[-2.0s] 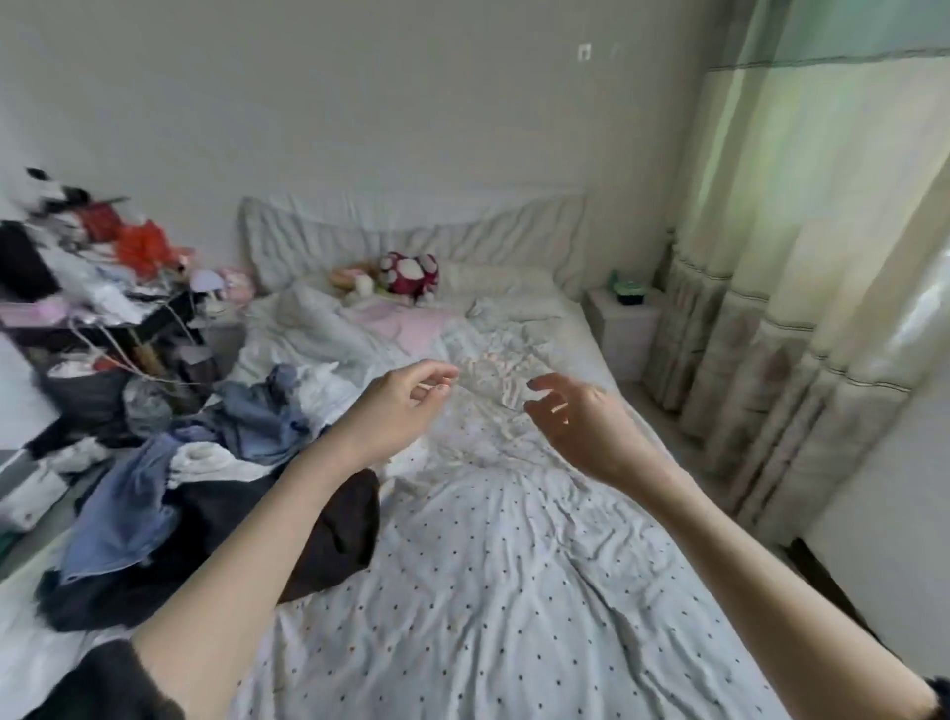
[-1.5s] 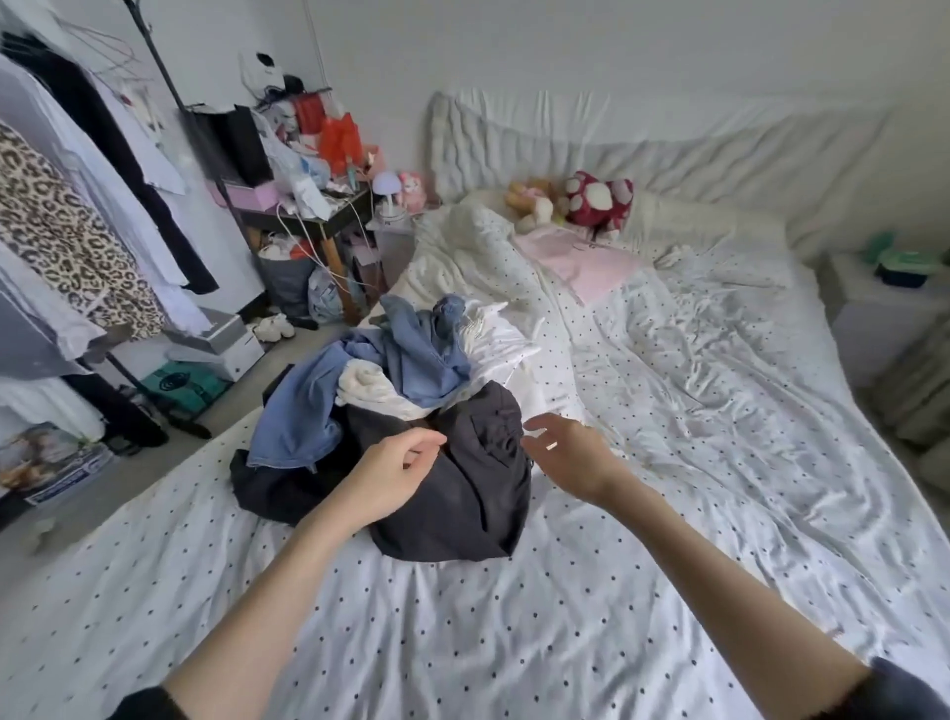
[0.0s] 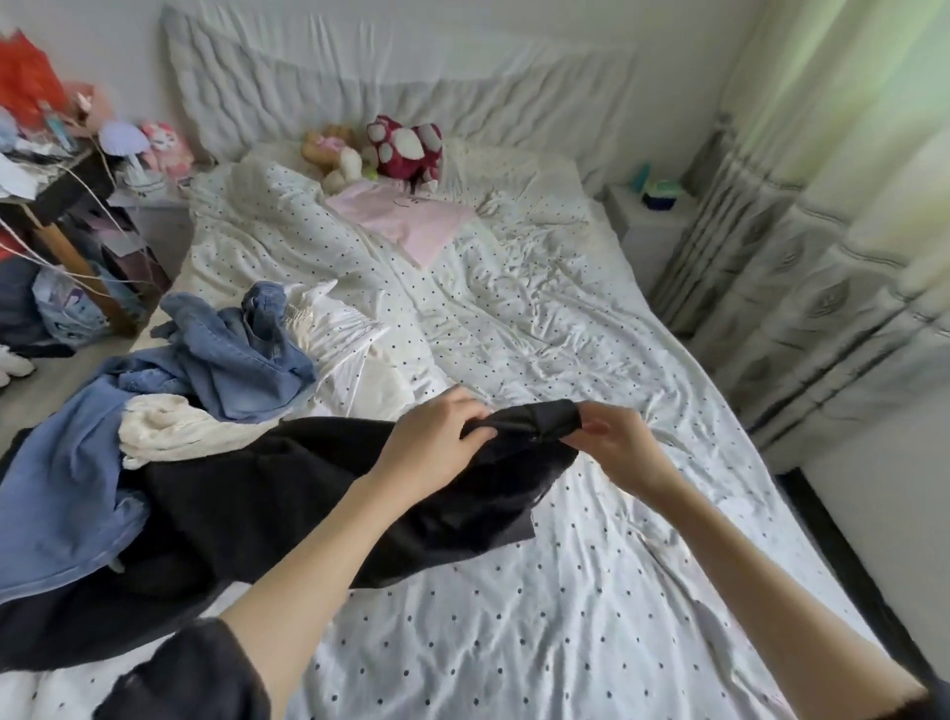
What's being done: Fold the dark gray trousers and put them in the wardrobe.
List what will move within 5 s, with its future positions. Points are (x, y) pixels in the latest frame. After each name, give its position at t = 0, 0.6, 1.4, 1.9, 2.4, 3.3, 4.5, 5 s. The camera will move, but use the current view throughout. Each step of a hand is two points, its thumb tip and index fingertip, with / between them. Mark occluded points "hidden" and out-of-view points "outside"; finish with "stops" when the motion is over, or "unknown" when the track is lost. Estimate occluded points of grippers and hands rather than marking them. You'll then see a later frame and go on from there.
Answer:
dark gray trousers: (319, 490) (689, 419) (577, 499) (542, 505) (555, 613) (635, 590) (626, 543) (602, 527)
left hand: (501, 422)/(491, 416) outside (667, 521)/(691, 489) (594, 561)/(597, 564) (649, 712)/(637, 712) (702, 493)/(698, 477) (662, 445)/(661, 438) (721, 555)/(708, 522)
right hand: (558, 436)/(549, 422) outside (857, 593)/(849, 572) (724, 629)/(703, 566) outside/(751, 705) (817, 513)/(805, 504) (782, 469)/(772, 472) (823, 581)/(863, 611)

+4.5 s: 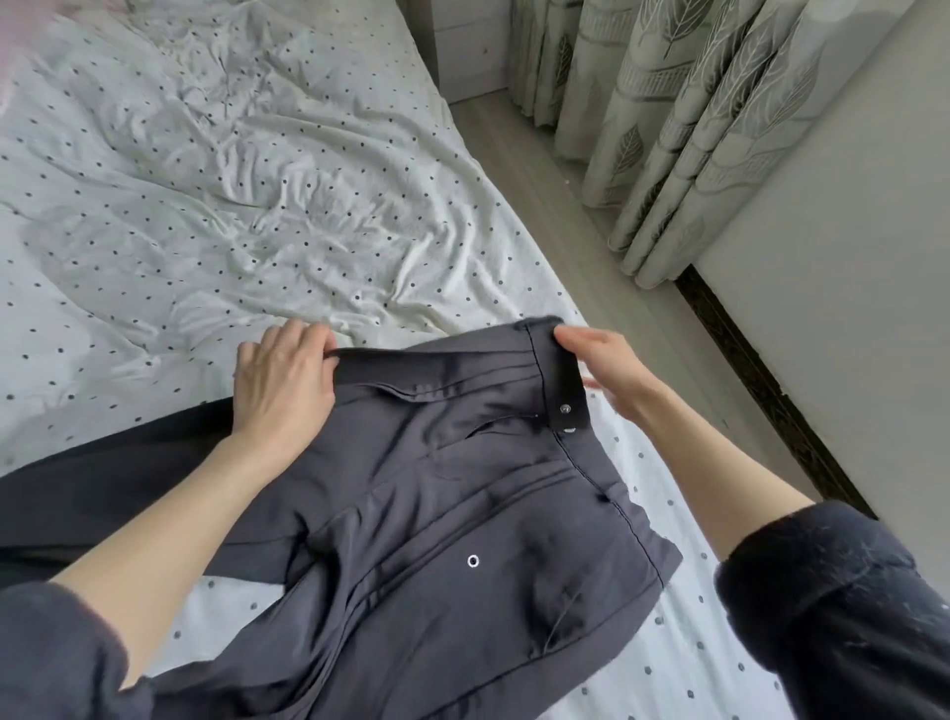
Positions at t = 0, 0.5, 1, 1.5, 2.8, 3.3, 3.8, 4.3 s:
dark gray trousers: (334, 520) (306, 510) (315, 569) (303, 570) (57, 718) outside outside outside
left hand: (326, 360)/(324, 347) (437, 520)/(428, 462) (509, 672)/(500, 619) (422, 667)/(433, 591) outside outside outside outside
right hand: (551, 328)/(540, 337) (616, 491)/(665, 528) (694, 594)/(706, 628) (615, 563)/(631, 525) outside outside outside outside

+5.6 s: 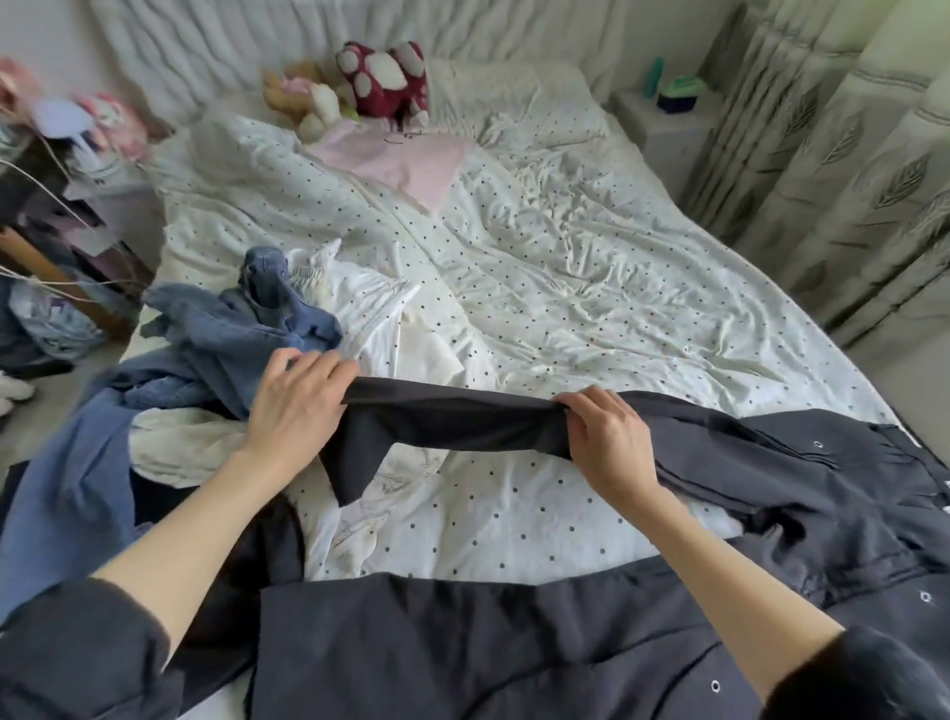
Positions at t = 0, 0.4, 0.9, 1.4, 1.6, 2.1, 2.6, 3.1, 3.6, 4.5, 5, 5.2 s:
dark gray trousers: (653, 572) (704, 466) (614, 500) (592, 515) (589, 517) (582, 525) (629, 590) (703, 564) (694, 486) (641, 495) (606, 496) (574, 504)
left hand: (321, 400)/(335, 382) (325, 305)/(366, 289) (331, 483)/(348, 462) (428, 435)/(441, 421) (386, 411)/(401, 401) (382, 526)/(382, 484) (712, 712)/(720, 652) outside/(755, 683) (689, 416)/(681, 413) (630, 480)/(602, 474) (536, 622)/(520, 632) (463, 603)/(467, 601)
right hand: (577, 414)/(559, 404) (616, 377)/(606, 363) (541, 484)/(533, 478) (600, 474)/(609, 426) (592, 475)/(607, 431) (558, 631)/(558, 574) (808, 701)/(783, 626) outside (938, 418)/(913, 413) (731, 466)/(726, 438) (588, 517)/(603, 461) (553, 531)/(541, 496)

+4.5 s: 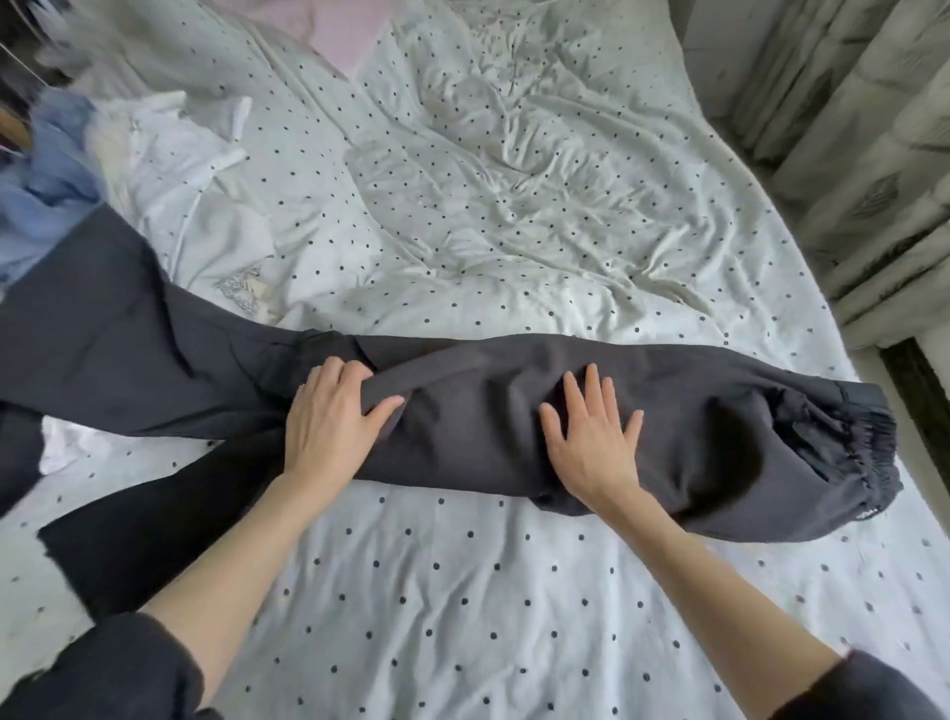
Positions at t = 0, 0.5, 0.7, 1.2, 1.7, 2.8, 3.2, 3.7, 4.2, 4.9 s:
dark gray trousers: (445, 423) (370, 415) (332, 418) (308, 412) (301, 402) (259, 394) (255, 393) (239, 413) (440, 422) (432, 424)
left hand: (397, 400)/(365, 389) (250, 533)/(227, 540) (176, 500)/(186, 499) (15, 407)/(3, 408) (39, 251)/(52, 235) outside outside outside (282, 409)/(313, 381) (196, 425)/(210, 420)
right hand: (547, 402)/(569, 371) (325, 434)/(359, 372) (280, 442)/(283, 402) (227, 346)/(236, 342) (183, 381)/(194, 335) (23, 270)/(28, 272) (23, 293)/(50, 287) (72, 396)/(75, 363) (300, 400)/(305, 392) (274, 450)/(286, 402)

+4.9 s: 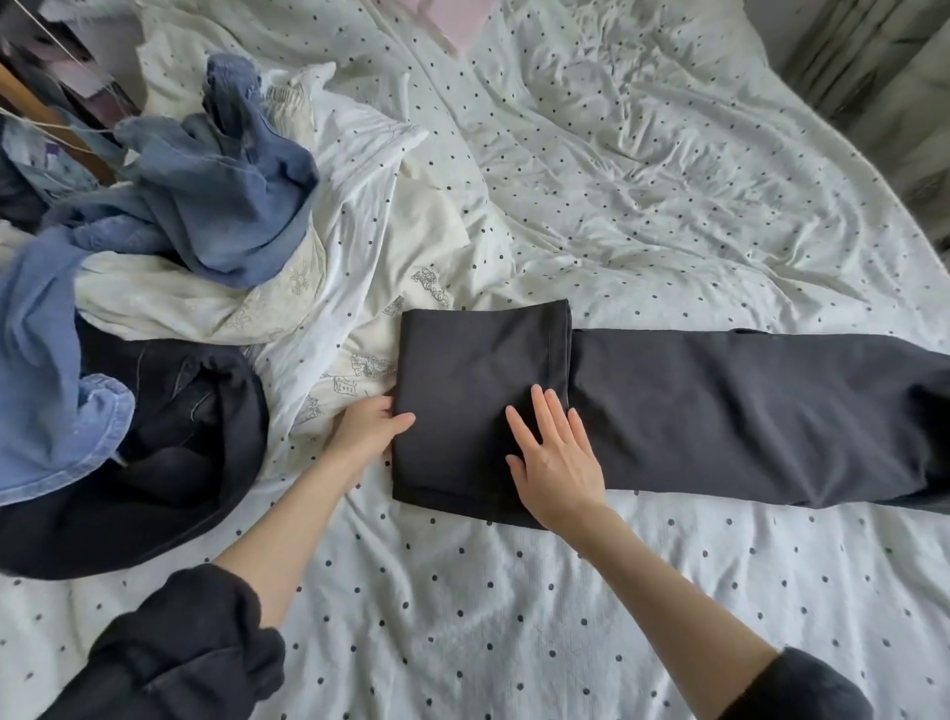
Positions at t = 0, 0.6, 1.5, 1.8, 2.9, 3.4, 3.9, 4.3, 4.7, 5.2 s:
dark gray trousers: (668, 416) (825, 427) (826, 420) (849, 422) (905, 431) (906, 399) outside (887, 415) (833, 422) (855, 421)
left hand: (407, 423)/(413, 417) (560, 356)/(562, 340) (585, 394)/(552, 385) (608, 396)/(607, 386) (792, 430)/(748, 403) (808, 363)/(782, 308) outside (881, 426)/(871, 364) (838, 446)/(815, 387) (815, 397)/(823, 378)
right hand: (510, 447)/(510, 397) (627, 390)/(608, 379) (760, 442)/(753, 428) (698, 453)/(677, 406) (838, 452)/(832, 412) (819, 424)/(796, 369) outside (926, 418)/(937, 380) (872, 429)/(891, 394) (920, 413)/(920, 402)

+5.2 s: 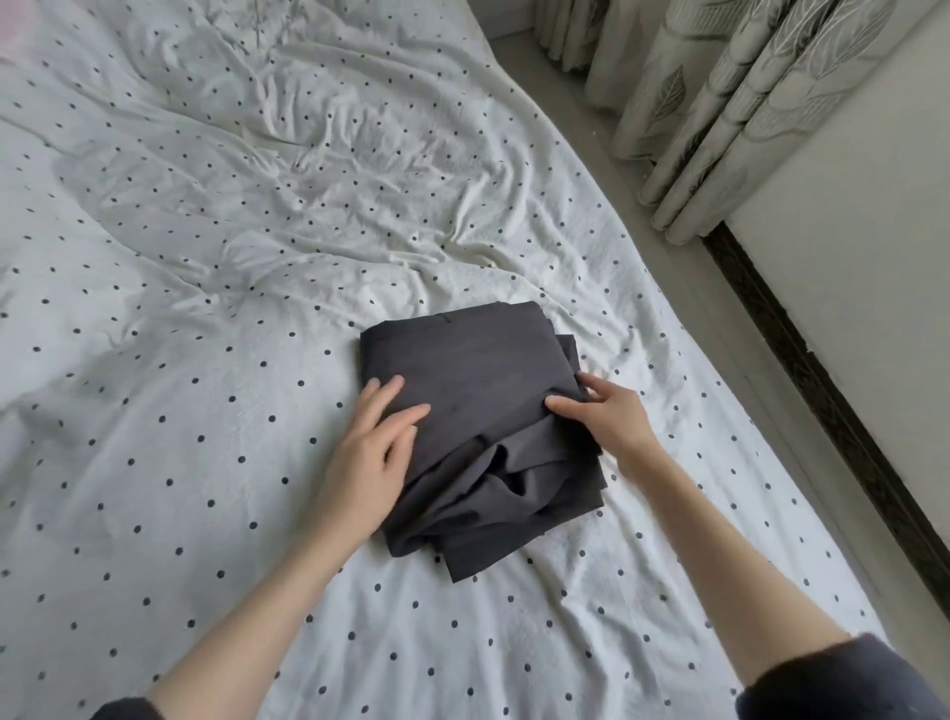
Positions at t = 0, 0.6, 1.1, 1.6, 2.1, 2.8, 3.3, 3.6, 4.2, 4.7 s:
dark gray trousers: (478, 430) (477, 430) (481, 440) outside hidden hidden hidden hidden hidden hidden
left hand: (410, 425)/(424, 396) (408, 412)/(402, 409) (388, 422)/(389, 411) outside/(590, 694) unknown
right hand: (545, 399)/(570, 374) (554, 401)/(556, 402) (572, 412)/(570, 407) outside unknown

